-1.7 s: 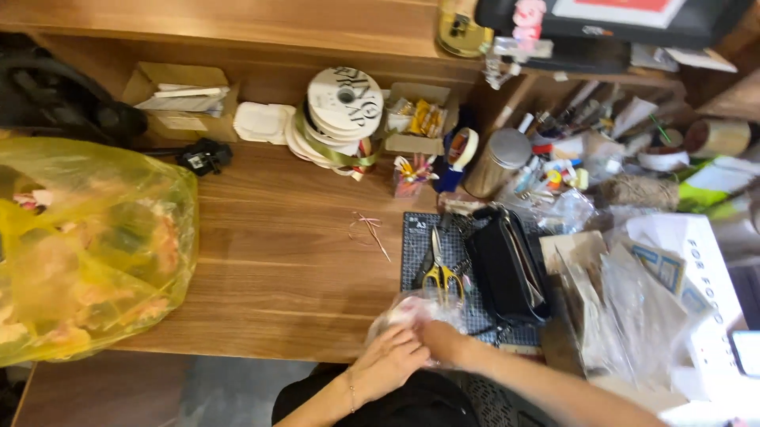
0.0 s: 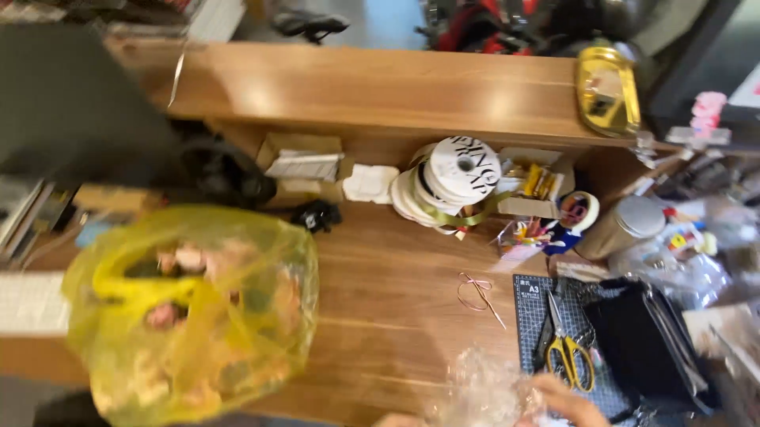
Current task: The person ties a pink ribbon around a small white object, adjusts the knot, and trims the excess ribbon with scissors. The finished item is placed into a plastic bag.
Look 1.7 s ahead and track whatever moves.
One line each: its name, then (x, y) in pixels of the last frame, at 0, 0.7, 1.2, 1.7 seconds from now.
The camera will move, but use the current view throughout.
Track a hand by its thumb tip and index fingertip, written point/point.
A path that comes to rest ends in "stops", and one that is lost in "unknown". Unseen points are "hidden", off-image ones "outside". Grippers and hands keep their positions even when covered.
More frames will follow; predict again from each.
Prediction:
clear plastic bag with pink and white items: (484, 391) (550, 160) (547, 172) (547, 172)
left hand: (422, 386)/(424, 370) (454, 246)/(456, 236) (458, 302)/(469, 277) (467, 292)/(460, 281)
right hand: (528, 415)/(517, 389) (577, 162)/(574, 155) (573, 204)/(586, 170) (474, 328)/(478, 322)

